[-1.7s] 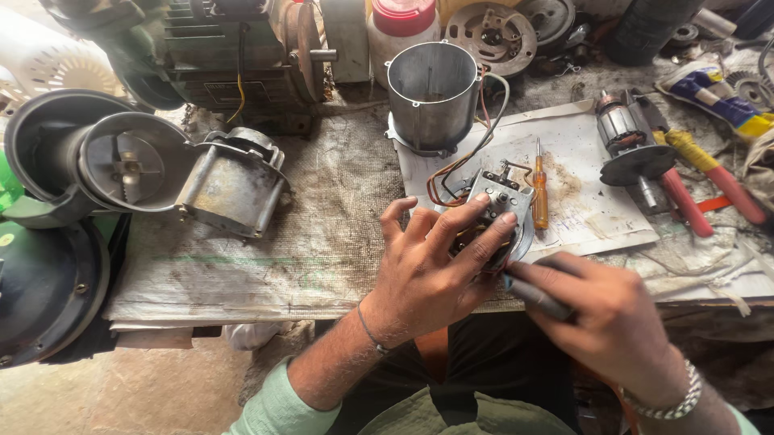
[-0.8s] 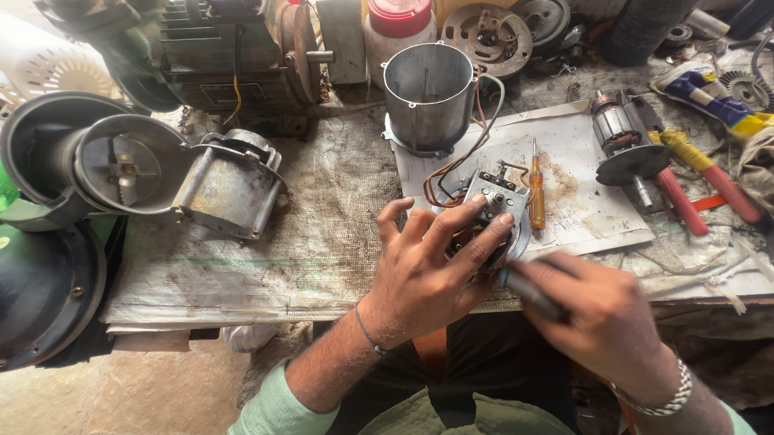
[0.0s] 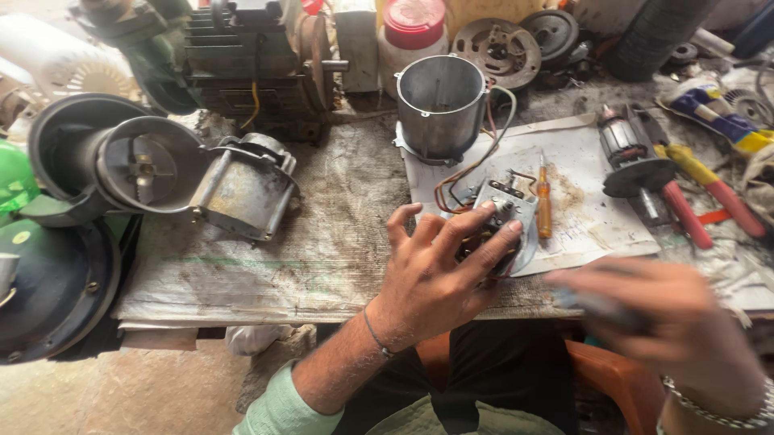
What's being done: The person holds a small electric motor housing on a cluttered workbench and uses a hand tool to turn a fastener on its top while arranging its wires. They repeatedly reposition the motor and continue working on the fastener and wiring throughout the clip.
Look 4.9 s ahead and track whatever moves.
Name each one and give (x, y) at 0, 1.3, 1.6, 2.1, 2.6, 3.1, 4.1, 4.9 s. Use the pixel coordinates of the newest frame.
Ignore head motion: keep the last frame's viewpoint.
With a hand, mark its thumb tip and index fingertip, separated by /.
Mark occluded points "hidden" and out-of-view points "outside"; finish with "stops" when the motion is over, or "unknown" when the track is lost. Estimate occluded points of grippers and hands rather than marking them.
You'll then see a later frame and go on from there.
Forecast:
folded dark sandpaper with blue backing: (599, 306) (576, 258) (571, 281) (569, 258) (567, 264) (559, 283) (562, 287) (566, 251)
left hand: (500, 279)/(519, 230) (501, 295)/(500, 230) (502, 290)/(500, 228) stops
right hand: (579, 325)/(551, 279) (564, 260)/(550, 220) (545, 283)/(523, 243) (553, 261)/(539, 218) (547, 265)/(535, 225) (540, 285)/(526, 241) (540, 279)/(523, 240) (547, 270)/(526, 223)

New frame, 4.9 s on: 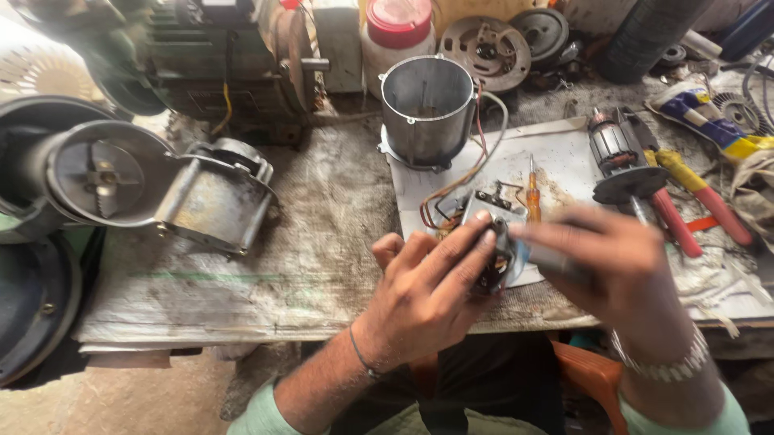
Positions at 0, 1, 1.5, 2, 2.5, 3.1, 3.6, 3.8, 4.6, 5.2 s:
folded dark sandpaper with blue backing: (555, 259) (608, 212) (576, 209) (580, 225) (601, 228) (555, 240) (550, 248) stops
right hand: (535, 277)/(515, 230) (591, 223)/(589, 201) (581, 217)/(573, 170) (583, 222)/(596, 200) (590, 233)/(598, 220) (561, 252)/(523, 219) (540, 244)/(514, 229) (541, 254)/(512, 238) (558, 241)/(521, 224) (554, 248)/(518, 228)

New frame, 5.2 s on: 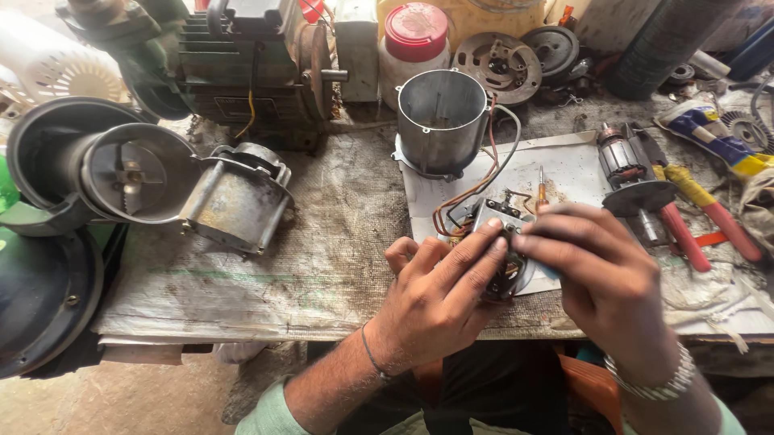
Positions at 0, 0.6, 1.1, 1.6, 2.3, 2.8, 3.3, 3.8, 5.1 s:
folded dark sandpaper with blue backing: (554, 260) (552, 264) (552, 250) (569, 251) (576, 246) (566, 244) (568, 253) (572, 260) (575, 265)
left hand: (501, 304)/(502, 240) (503, 303)/(497, 241) (502, 309)/(495, 241) (505, 308)/(500, 243) (508, 306)/(504, 243) (505, 302)/(500, 238) (502, 302)/(505, 242) (502, 302)/(504, 241) (511, 309)/(468, 213)
right hand: (563, 258)/(527, 237) (555, 266)/(519, 247) (524, 279)/(525, 237) (536, 277)/(537, 244) (534, 258)/(533, 238) (537, 257)/(534, 227) (531, 263)/(528, 238) (533, 266)/(530, 240) (535, 282)/(527, 256)

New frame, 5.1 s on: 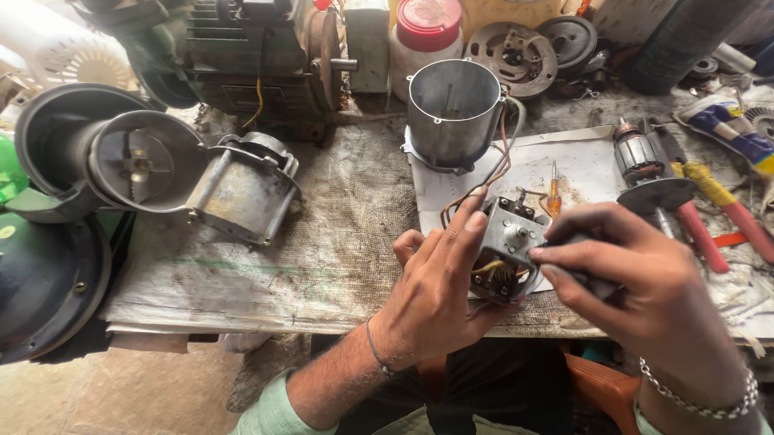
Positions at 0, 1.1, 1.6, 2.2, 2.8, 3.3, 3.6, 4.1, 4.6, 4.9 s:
folded dark sandpaper with blue backing: (587, 263) (586, 249) (584, 273) (588, 247) (590, 254) (586, 255) (595, 257) (599, 261) (589, 247) (586, 254)
left hand: (520, 307)/(478, 208) (517, 305)/(417, 172) (512, 319)/(461, 180) (474, 325)/(449, 187) (506, 308)/(475, 201) (509, 306)/(479, 205) (513, 307)/(481, 203) (516, 311)/(481, 206) (513, 309)/(475, 206) (513, 310)/(474, 209)
right hand: (545, 279)/(537, 253) (550, 272)/(539, 232) (545, 287)/(533, 256) (553, 255)/(547, 228) (558, 266)/(551, 236) (558, 264)/(548, 235) (548, 274)/(538, 245) (557, 273)/(544, 245) (559, 270)/(548, 238) (554, 267)/(544, 240)

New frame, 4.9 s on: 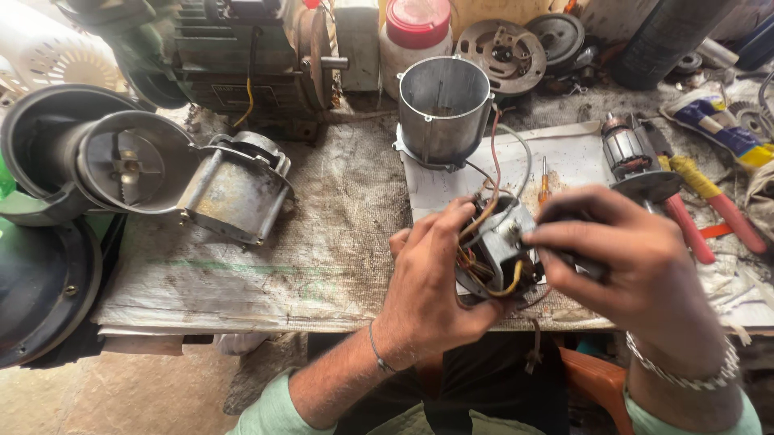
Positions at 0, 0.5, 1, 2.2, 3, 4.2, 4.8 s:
folded dark sandpaper with blue backing: (577, 248) (579, 252) (574, 242) (579, 255) (584, 251) (576, 277) (575, 261)
right hand: (545, 261)/(535, 234) (547, 258)/(537, 233) (549, 246)/(545, 225) (540, 262)/(531, 243) (549, 252)/(547, 229) (542, 273)/(539, 244) (545, 257)/(545, 228)

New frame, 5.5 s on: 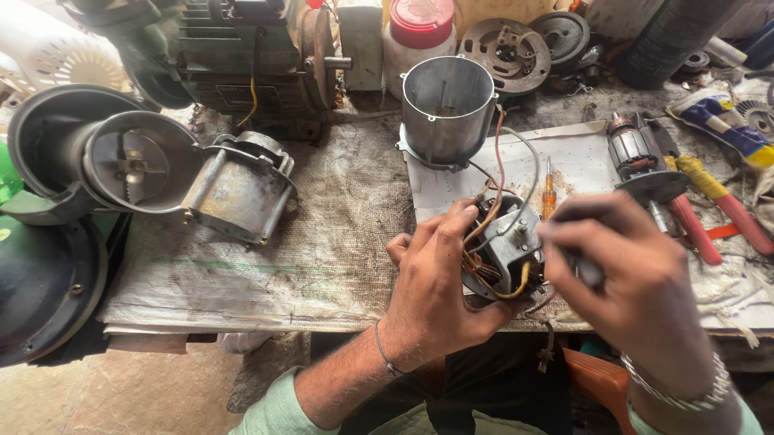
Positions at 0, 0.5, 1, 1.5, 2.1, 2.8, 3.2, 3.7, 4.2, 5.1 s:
folded dark sandpaper with blue backing: (583, 263) (585, 265) (588, 260) (584, 253) (582, 238) (586, 239) (586, 241) (630, 259) (608, 259) (594, 256)
left hand: (512, 306)/(470, 208) (519, 306)/(471, 207) (514, 305)/(468, 205) (519, 304)/(469, 206) (516, 302)/(469, 203) (515, 302)/(473, 206) (517, 304)/(478, 208) (517, 302)/(474, 205) (522, 303)/(472, 207) (527, 293)/(469, 211)
right hand: (550, 249)/(548, 229) (545, 263)/(541, 241) (554, 259)/(548, 238) (551, 246)/(547, 223) (547, 234)/(540, 212) (547, 231)/(543, 212) (548, 231)/(546, 212) (582, 263)/(567, 242) (567, 252)/(564, 231) (555, 240)/(550, 223)

